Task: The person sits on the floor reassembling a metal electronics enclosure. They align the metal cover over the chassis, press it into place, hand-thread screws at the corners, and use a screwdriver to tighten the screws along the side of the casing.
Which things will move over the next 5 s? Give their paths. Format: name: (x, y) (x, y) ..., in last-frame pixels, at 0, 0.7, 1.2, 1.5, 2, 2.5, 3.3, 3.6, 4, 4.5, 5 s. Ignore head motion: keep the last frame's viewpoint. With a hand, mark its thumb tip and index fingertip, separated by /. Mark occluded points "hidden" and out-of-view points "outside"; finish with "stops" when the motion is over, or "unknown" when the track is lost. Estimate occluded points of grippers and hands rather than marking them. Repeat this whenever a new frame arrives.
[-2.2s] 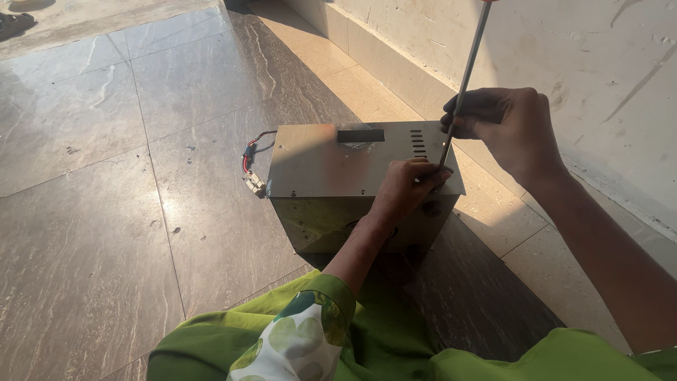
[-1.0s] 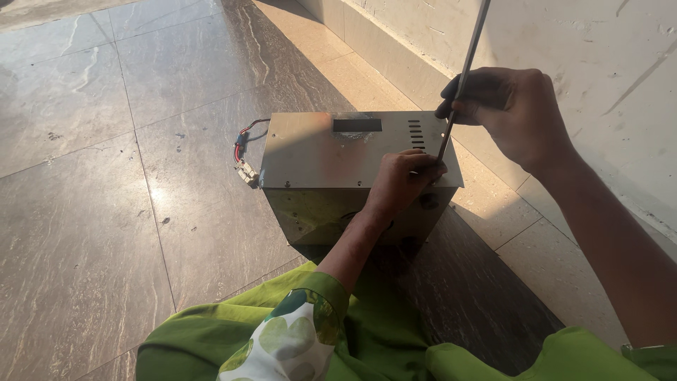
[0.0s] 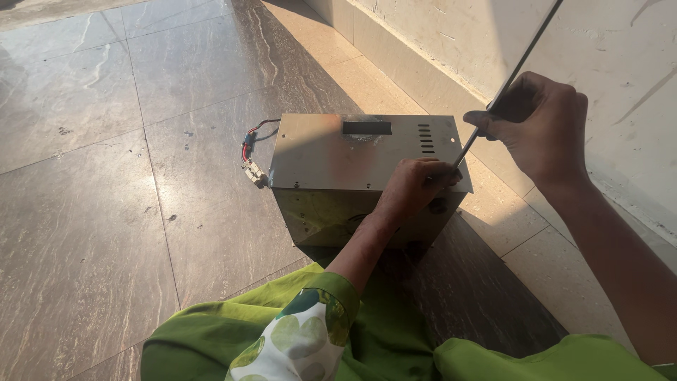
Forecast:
long screwdriver with red handle: (518, 68) (507, 71) (495, 76) (502, 76) (502, 75) (492, 81) (443, 122) (441, 153) (490, 102) (486, 56) (523, 59)
left hand: (454, 177)/(458, 171) (452, 179)/(455, 172) (453, 185)/(455, 173) (452, 180)/(450, 170) (453, 185)/(453, 174) (458, 188)/(459, 180) (454, 197)/(454, 188) (454, 192)/(445, 185) (452, 191)/(452, 179) (448, 194)/(450, 183) (446, 195)/(449, 184)
right hand: (480, 114)/(495, 112) (475, 122)/(477, 111) (471, 114)/(472, 107) (470, 112)/(478, 107) (472, 123)/(470, 112) (471, 122)/(472, 116) (434, 133)/(438, 123) (433, 132)/(439, 124) (466, 127)/(470, 120) outside outside

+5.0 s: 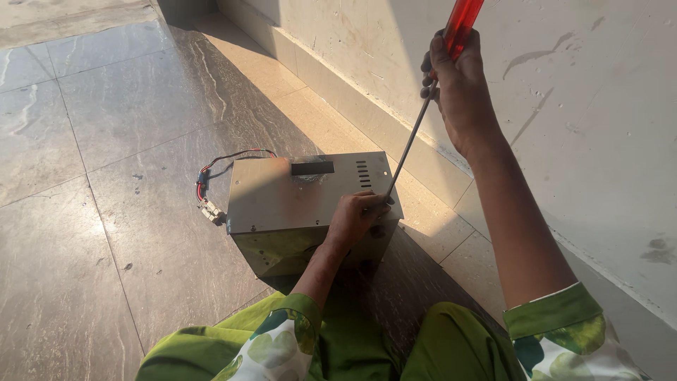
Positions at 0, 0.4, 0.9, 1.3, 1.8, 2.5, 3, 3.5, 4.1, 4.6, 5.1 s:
long screwdriver with red handle: (428, 97) (423, 93) (428, 96) (421, 99) (409, 100) (406, 96) (412, 102) (405, 100) (419, 106) (405, 107) (398, 106)
right hand: (437, 42)/(442, 33) (442, 35)/outside (438, 40)/outside (431, 53)/outside (409, 50)/outside (396, 42)/outside (415, 57)/outside (401, 37)/(437, 3) outside/(448, 15) outside/(420, 12) outside/(402, 12)

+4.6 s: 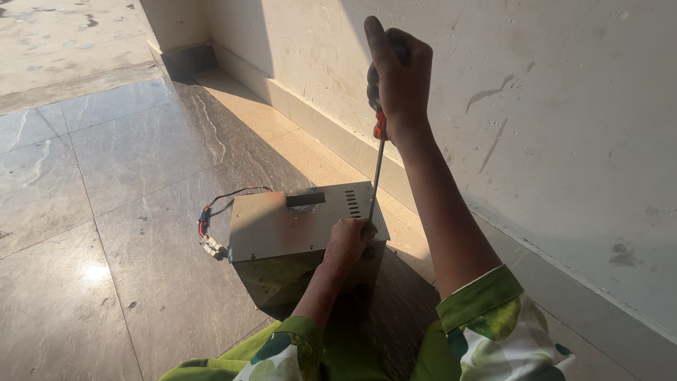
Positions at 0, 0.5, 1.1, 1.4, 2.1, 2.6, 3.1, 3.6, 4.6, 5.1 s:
long screwdriver with red handle: (382, 143) (375, 142) (384, 143) (386, 145) (391, 177) (437, 167) (426, 254) (438, 212) (349, 176) (349, 176)
left hand: (373, 229)/(375, 228) (374, 228)/(376, 228) (377, 232)/(379, 232) (369, 231)/(371, 229) (275, 199)/(263, 186) (276, 201)/(262, 190) (276, 203)/(263, 192) (272, 229)/(245, 226) (298, 232)/(271, 217) (303, 233)/(276, 212)
right hand: (370, 25)/(386, 69) (356, 30)/(372, 69) (385, 38)/(391, 65) (391, 38)/(394, 66) (392, 100)/(400, 127) (433, 103)/(437, 121) (354, 252)/(350, 246) (369, 214)/(360, 213) (361, 76)/(364, 132) (361, 79)/(363, 135)

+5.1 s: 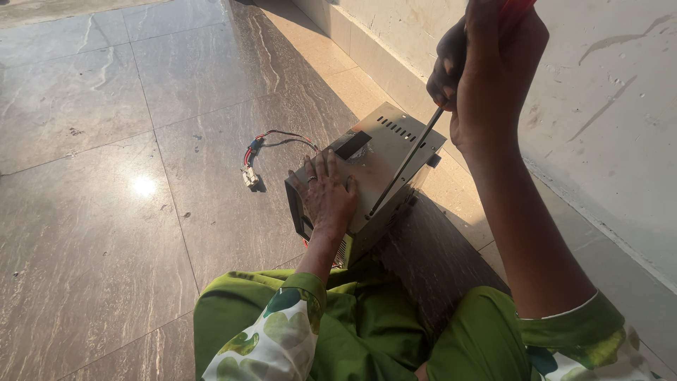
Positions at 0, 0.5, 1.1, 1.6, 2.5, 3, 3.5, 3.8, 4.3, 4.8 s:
long screwdriver with red handle: (437, 114) (440, 119) (440, 122) (438, 122) (417, 91) (407, 90) (399, 93) (401, 96) (389, 104) (402, 106)
left hand: (353, 176)/(329, 150) (358, 178)/(341, 151) (359, 178)/(339, 153) (359, 178)/(338, 154) (374, 206)/(379, 197) (380, 204)/(382, 196) (379, 201)/(384, 192) (379, 200)/(383, 192) (379, 208)/(385, 199) (377, 211)/(383, 203)
right hand: outside/(465, 67) outside/(476, 66) (494, 3)/(474, 72) (494, 2)/(471, 73) (424, 38)/outside (416, 29)/outside (420, 16)/outside (407, 14)/outside (412, 11)/outside (395, 11)/outside

